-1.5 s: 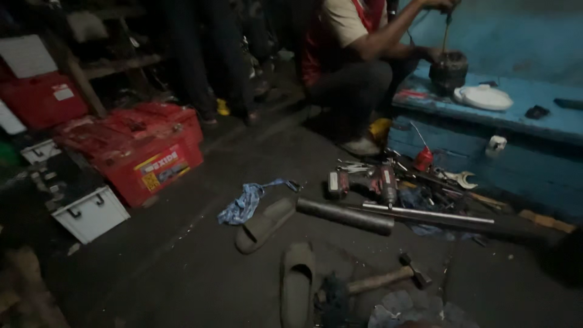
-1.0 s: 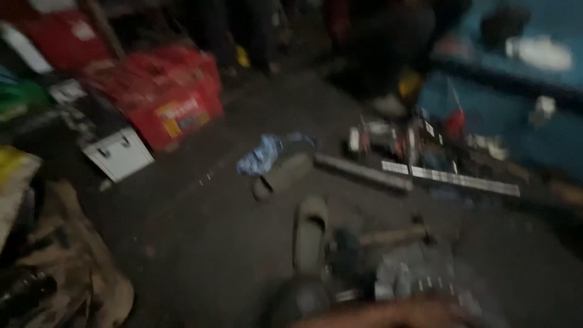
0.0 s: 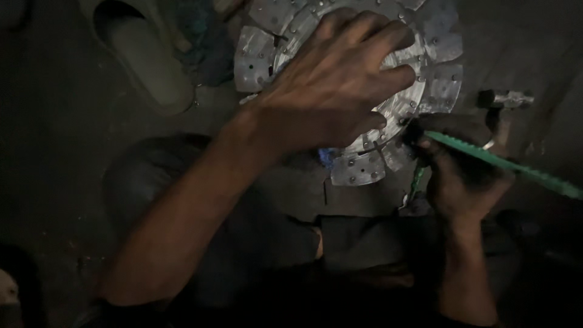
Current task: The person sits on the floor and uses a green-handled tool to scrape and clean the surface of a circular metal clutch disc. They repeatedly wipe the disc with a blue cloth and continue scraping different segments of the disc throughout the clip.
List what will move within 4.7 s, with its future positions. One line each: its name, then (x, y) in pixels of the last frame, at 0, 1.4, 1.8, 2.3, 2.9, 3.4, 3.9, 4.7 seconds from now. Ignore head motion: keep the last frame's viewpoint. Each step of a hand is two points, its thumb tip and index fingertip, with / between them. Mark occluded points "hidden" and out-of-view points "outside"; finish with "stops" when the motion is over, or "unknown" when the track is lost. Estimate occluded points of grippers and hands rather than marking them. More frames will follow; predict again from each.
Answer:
circular metal clutch disc: (349, 71) (339, 78) stops
green-handled scraping tool: (492, 159) (490, 127) (486, 127) (487, 117) (489, 125) (491, 123) (491, 122) (503, 109)
blue and grey wiping cloth: (326, 156) (320, 148) stops
left hand: (375, 105)/(406, 80) (367, 119)/(394, 78) (368, 119)/(392, 79) (365, 119)/(391, 80) (366, 118)/(392, 81) (365, 122)/(389, 80) stops
right hand: (425, 135)/(436, 125) (403, 132)/(415, 127) (401, 130)/(413, 121) (403, 127)/(411, 123) (412, 129)/(419, 123) (402, 129)/(415, 125) (406, 130)/(413, 123) (416, 115)/(425, 112)

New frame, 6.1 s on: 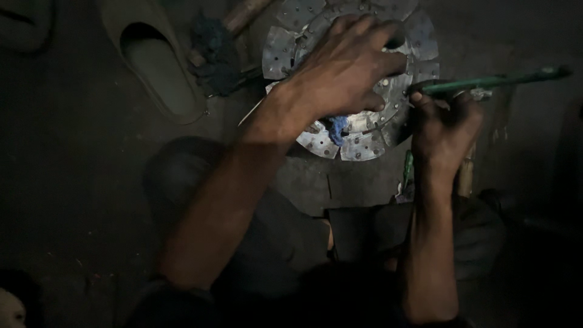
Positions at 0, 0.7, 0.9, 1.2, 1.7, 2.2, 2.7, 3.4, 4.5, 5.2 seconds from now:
green-handled scraping tool: (488, 82) (492, 85) (491, 88) (491, 84) (491, 85) (489, 80) (490, 95) (488, 93) (488, 94) (494, 85)

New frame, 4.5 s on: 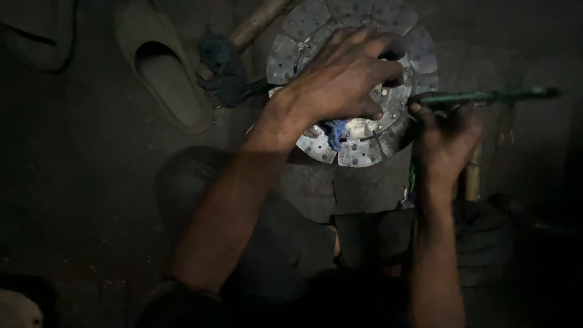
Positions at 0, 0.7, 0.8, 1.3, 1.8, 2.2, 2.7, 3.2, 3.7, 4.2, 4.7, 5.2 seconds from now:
green-handled scraping tool: (483, 97) (489, 88) (489, 84) (482, 100) (479, 86) (472, 95) (478, 79) (487, 69) (486, 65) (487, 67) (484, 78) (481, 66)
right hand: (414, 102)/(426, 96) (418, 98)/(434, 98) (422, 97)/(437, 95) (413, 94)/(443, 79) (411, 96)/(438, 83) (408, 95)/(433, 84) (415, 91)/(432, 88) (418, 87)/(438, 85) (418, 86)/(439, 84) (422, 88)/(438, 86) (420, 87)/(449, 82) (421, 85)/(446, 84)

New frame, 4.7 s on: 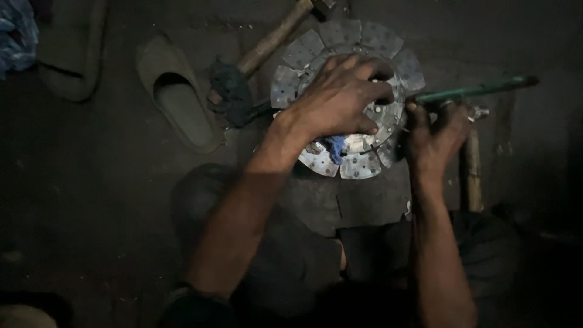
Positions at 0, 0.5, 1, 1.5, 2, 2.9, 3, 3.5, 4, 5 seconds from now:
green-handled scraping tool: (471, 90) (467, 80) (474, 69) (470, 81) (472, 89) (470, 83) (469, 88) (470, 86) (471, 86) (477, 99)
right hand: (412, 101)/(439, 95) (412, 98)/(435, 97) (412, 96)/(434, 96) (409, 99)/(424, 100) (411, 103)/(421, 99) (413, 103)/(426, 102) (413, 102)/(424, 99) (410, 103)/(429, 99) (413, 102)/(433, 97) (418, 110)/(433, 105)

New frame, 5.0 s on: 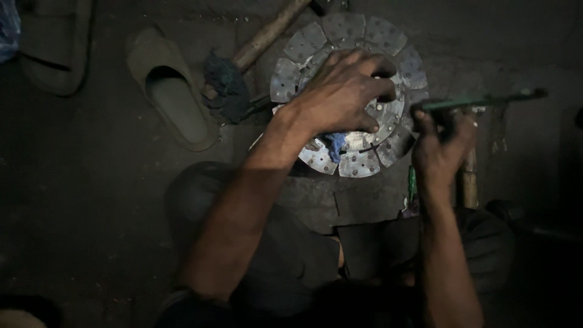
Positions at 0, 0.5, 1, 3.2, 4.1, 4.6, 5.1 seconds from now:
circular metal clutch disc: (350, 94) (347, 88) (350, 94) (403, 103) stops
green-handled scraping tool: (479, 100) (478, 88) (480, 100) hidden (486, 291) (504, 287) (474, 254)
blue and grey wiping cloth: (335, 145) (333, 140) (335, 144) hidden (325, 307) (329, 293) (350, 306)
left hand: (371, 131)/(389, 97) (372, 127)/(389, 92) (371, 130)/(387, 97) (362, 223)/(349, 198) (359, 299)/(359, 269) (353, 282)/(355, 275) (379, 282)/(380, 250)
right hand: (420, 111)/(435, 106) (418, 109)/(434, 107) (418, 109)/(430, 103) (354, 173)/(356, 158) (478, 279)/(448, 279) (500, 271)/(467, 263) (479, 249)/(444, 238)

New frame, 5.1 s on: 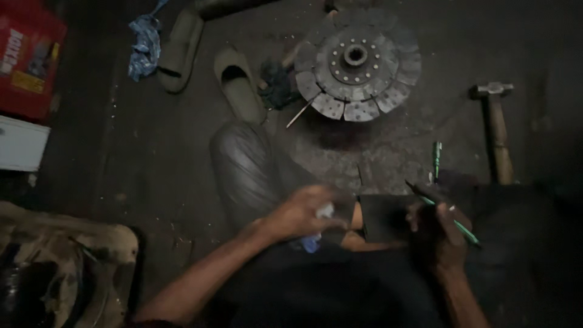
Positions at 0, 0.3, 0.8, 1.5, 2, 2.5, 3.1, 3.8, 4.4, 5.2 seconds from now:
circular metal clutch disc: (356, 65) (356, 65) (354, 77) (361, 78) (359, 64) (362, 68) (362, 68) (362, 68) (362, 68) (351, 74)
green-handled scraping tool: (445, 214) (441, 181) (415, 18) (389, 100) outside outside (565, 96) (509, 138) (493, 150) (355, 110)
blue and grey wiping cloth: (312, 235) (333, 139) (388, 28) (403, 67) outside outside outside outside (299, 87) (315, 61)
left hand: (339, 219)/(343, 193) (299, 107)/(336, 107) (301, 36)/(293, 49) (314, 39)/(311, 59) (329, 20)/(305, 7) outside outside outside (289, 80)/(293, 61) (317, 37)/(308, 26)
right hand: (444, 204)/(419, 202) (435, 173)/(431, 149) (399, 7)/(392, 2) (391, 103)/(381, 84) outside outside outside/(565, 74) (524, 131)/(495, 124) (523, 146)/(472, 138) (349, 108)/(356, 92)

